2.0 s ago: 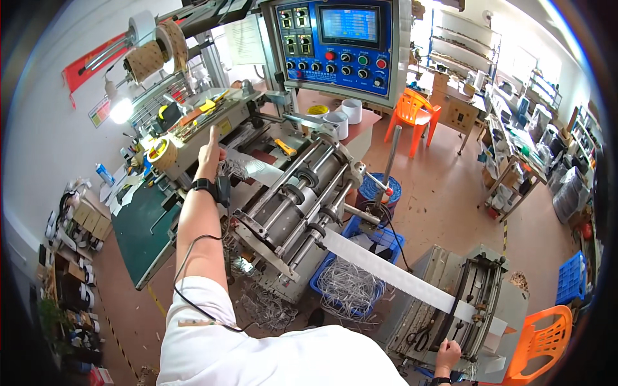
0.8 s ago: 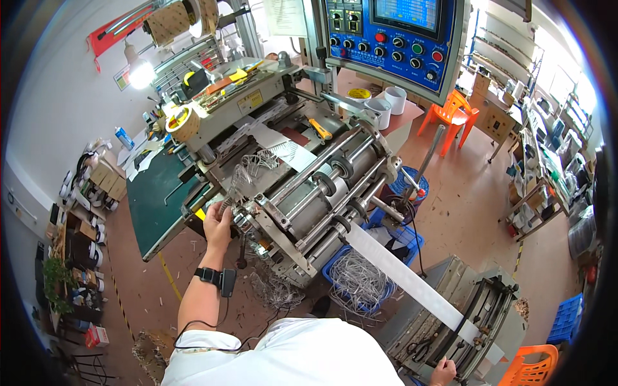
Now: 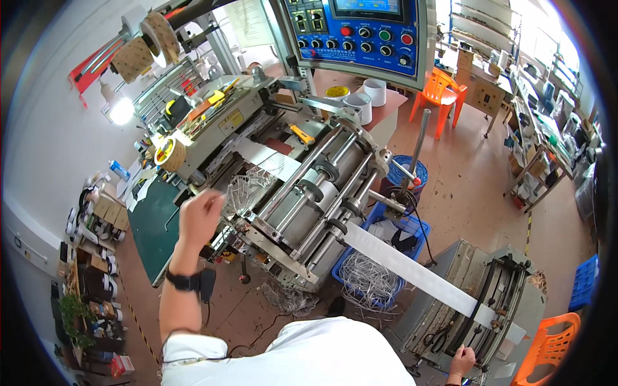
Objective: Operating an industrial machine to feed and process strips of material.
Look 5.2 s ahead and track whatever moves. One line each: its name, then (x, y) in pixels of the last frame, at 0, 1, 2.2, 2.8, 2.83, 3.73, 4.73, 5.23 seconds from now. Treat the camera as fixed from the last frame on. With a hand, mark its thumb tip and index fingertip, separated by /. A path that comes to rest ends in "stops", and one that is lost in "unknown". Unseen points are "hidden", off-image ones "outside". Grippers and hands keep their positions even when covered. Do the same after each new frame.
tangled waste trim strip: (245, 188) (231, 171) (229, 195) (240, 175) (246, 175) hidden hidden hidden
long white material strip: (375, 249) (375, 249) (375, 249) (375, 249) (375, 249) (375, 248) (373, 249) (365, 237)
left hand: (224, 199)/(220, 197) (223, 171)/(226, 165) (224, 217)/(210, 207) (227, 204)/(221, 193) (236, 194)/(230, 181) (259, 152)/(262, 148) (233, 146)/(231, 145) (233, 138)/(230, 137)

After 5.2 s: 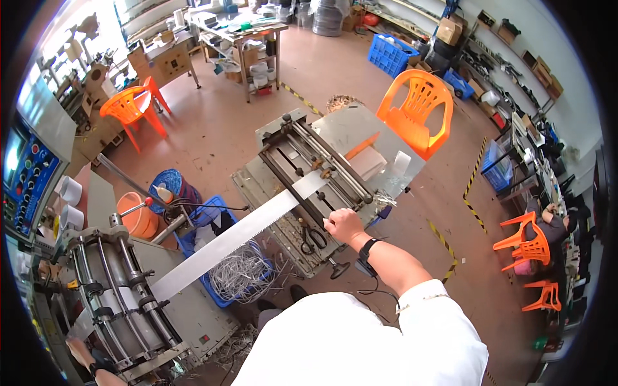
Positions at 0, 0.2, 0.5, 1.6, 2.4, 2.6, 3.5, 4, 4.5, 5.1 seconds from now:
left hand: (78, 339)/(77, 340) (74, 334)/(72, 333) (74, 335)/(74, 336) (78, 327)/(77, 324) (81, 323)/(80, 321) (85, 326)/(82, 318) (84, 339)/(83, 340) (82, 335)/(81, 335) (82, 328)/(83, 328) (76, 312)/(82, 322)
right hand: (326, 221)/(335, 225) (326, 222)/(335, 226) (324, 223)/(333, 227) (253, 261)/(251, 258) (263, 280)/(263, 271) (259, 278)/(251, 261) (291, 277)/(289, 272) (316, 222)/(317, 218) (324, 219)/(330, 214) (325, 219)/(334, 213)

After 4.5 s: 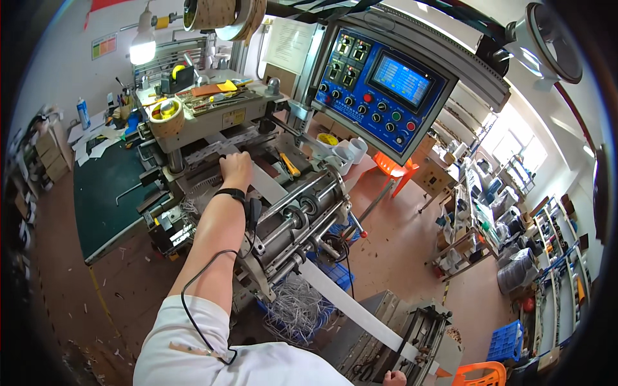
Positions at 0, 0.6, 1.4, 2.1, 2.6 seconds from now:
left hand: (246, 163)/(244, 162) (267, 162)/(253, 165) (257, 167)/(258, 169) (256, 172)/(258, 171) (256, 172)/(261, 168)

